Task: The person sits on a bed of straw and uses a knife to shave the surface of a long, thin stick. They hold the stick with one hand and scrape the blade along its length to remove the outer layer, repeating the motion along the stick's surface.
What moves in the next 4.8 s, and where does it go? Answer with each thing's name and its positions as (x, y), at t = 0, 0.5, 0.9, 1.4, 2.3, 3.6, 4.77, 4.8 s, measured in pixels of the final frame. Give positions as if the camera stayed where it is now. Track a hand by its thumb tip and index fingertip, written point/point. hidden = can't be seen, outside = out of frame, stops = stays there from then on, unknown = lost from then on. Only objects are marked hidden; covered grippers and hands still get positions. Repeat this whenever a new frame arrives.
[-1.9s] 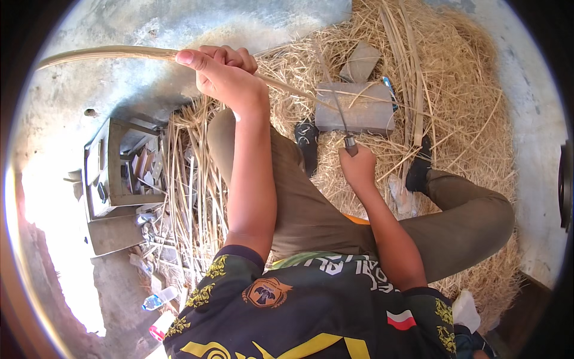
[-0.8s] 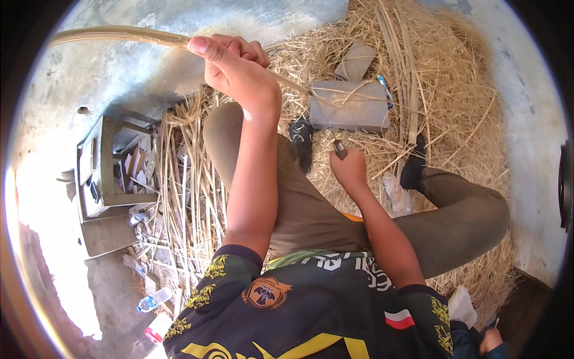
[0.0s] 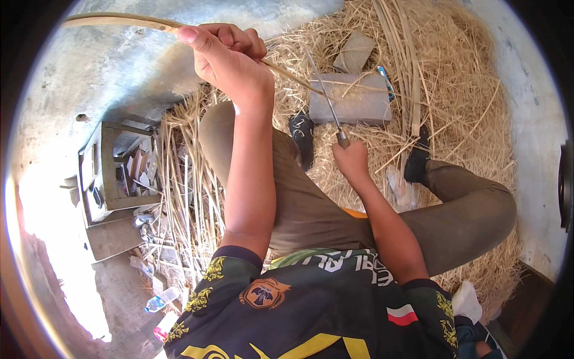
long thin bamboo stick: (170, 27) (161, 40) (162, 38) (159, 35) (195, 33) (190, 47) (198, 41) (200, 39)
long knife with wooden handle: (330, 108) (332, 123) (335, 125) (350, 132) (336, 113) (334, 94) (333, 106) (332, 103)
left hand: (173, 39)/(226, 41) (161, 49)/(211, 56) (165, 50)/(215, 51) (162, 45)/(212, 50) (157, 47)/(226, 50) (142, 67)/(210, 62) (149, 56)/(215, 55) (148, 57)/(215, 56)
right hand: (337, 148)/(340, 156) (335, 147)/(340, 154) (339, 152)/(342, 156) (347, 158)/(351, 164) (339, 149)/(342, 157) (331, 129)/(332, 136) (338, 146)/(342, 150) (336, 145)/(340, 149)

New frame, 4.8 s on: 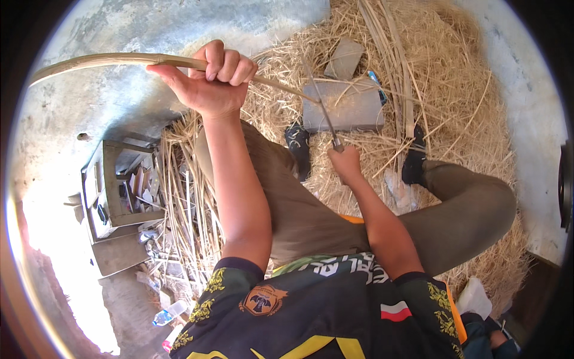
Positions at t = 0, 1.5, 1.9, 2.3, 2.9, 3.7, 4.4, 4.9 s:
long thin bamboo stick: (188, 63) (194, 42) (172, 42) (169, 43) (159, 54) (174, 52) (187, 60) (187, 62)
long knife with wooden handle: (325, 112) (343, 76) (333, 132) (330, 130) (360, 103) (332, 101) (341, 117) (332, 123)
left hand: (142, 82)/(204, 77) (156, 49)/(213, 38) (164, 56)/(222, 64) (169, 57)/(224, 64) (161, 60)/(215, 59) (143, 67)/(208, 67) (150, 72)/(217, 73) (146, 80)/(215, 77)
right hand: (331, 153)/(336, 156) (339, 124)/(343, 135) (336, 182)/(342, 190) (338, 175)/(345, 185) (353, 154)/(356, 167) (341, 145)/(348, 153) (345, 150)/(350, 159) (339, 152)/(343, 158)

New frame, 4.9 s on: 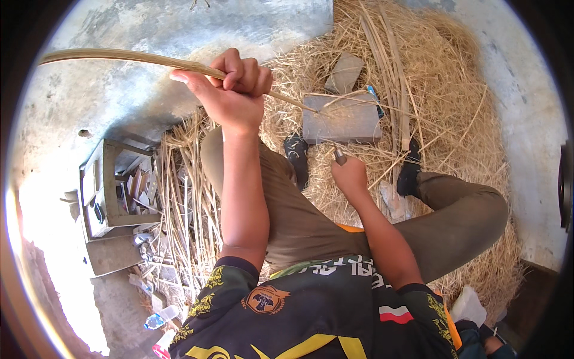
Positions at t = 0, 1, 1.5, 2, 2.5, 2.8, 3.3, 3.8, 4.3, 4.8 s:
long thin bamboo stick: (202, 69) (194, 69) (139, 53) (245, 124) (283, 181) (216, 172) (80, 201) (49, 142) (99, 134) outside
long knife with wooden handle: (330, 135) (331, 133) (337, 133) (379, 107) (420, 165) (423, 167) (422, 166) (421, 164) (421, 163) (416, 161)
left hand: (161, 83)/(226, 86) (154, 80)/(214, 84) (97, 61)/(162, 63) (232, 24)/(252, 20) (284, 221)/(290, 206) (231, 127)/(269, 123) (119, 202)/(166, 122) (60, 146)/(111, 87) (176, 131)/(204, 104) unknown
right hand: (336, 163)/(340, 169) (335, 167)/(339, 173) (341, 168)/(348, 171) (373, 149)/(367, 157) (404, 212)/(405, 215) (407, 208)/(409, 210) (405, 210)/(406, 212) (404, 211)/(404, 213) (404, 210)/(404, 213) (400, 210)/(402, 218)

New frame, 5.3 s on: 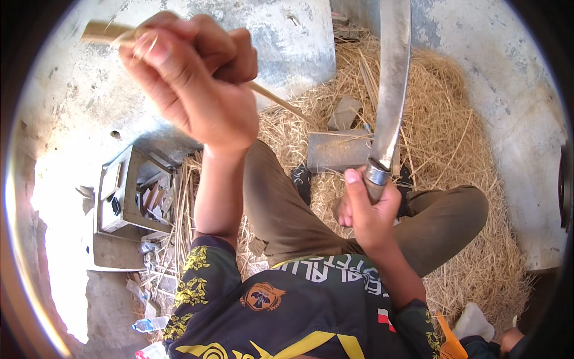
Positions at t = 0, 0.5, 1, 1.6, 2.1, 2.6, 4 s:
long thin bamboo stick: (257, 89) (242, 67) (230, 63) (257, 87) (259, 105) (261, 108) (280, 51)
long knife with wooden handle: (390, 103) (329, 116) (350, 94) (360, 97) (314, 114) (316, 136) (299, 81)
left hand: (139, 49)/(193, 23) (118, 16)/(176, 24) unknown
right hand: (349, 174)/(351, 184) (328, 182)/(332, 191) (326, 177)/(329, 187) (332, 169)/(333, 176) (324, 187)/(328, 198) (324, 181)/(331, 183) (306, 135)/(310, 141)

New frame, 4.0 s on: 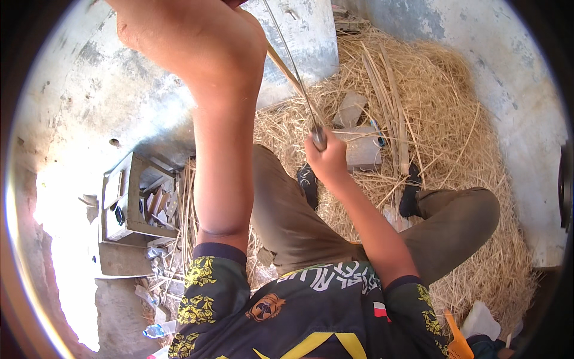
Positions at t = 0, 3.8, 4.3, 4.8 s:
long thin bamboo stick: (277, 60) hidden (248, 8) (268, 5)
long knife with wooden handle: (299, 81) (362, 42) (306, 75) (326, 57)
right hand: (310, 139)/(314, 145) (368, 142)/(344, 186) (360, 157)/(347, 207) (375, 146)/(363, 202)

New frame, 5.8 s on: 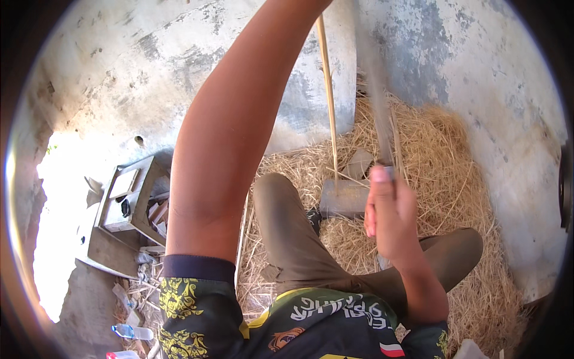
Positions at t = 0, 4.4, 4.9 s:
long knife with wooden handle: (378, 108) (341, 211) (354, 143)
right hand: (376, 168)/(372, 198) (340, 231)/(345, 244) (352, 175)/(351, 194)

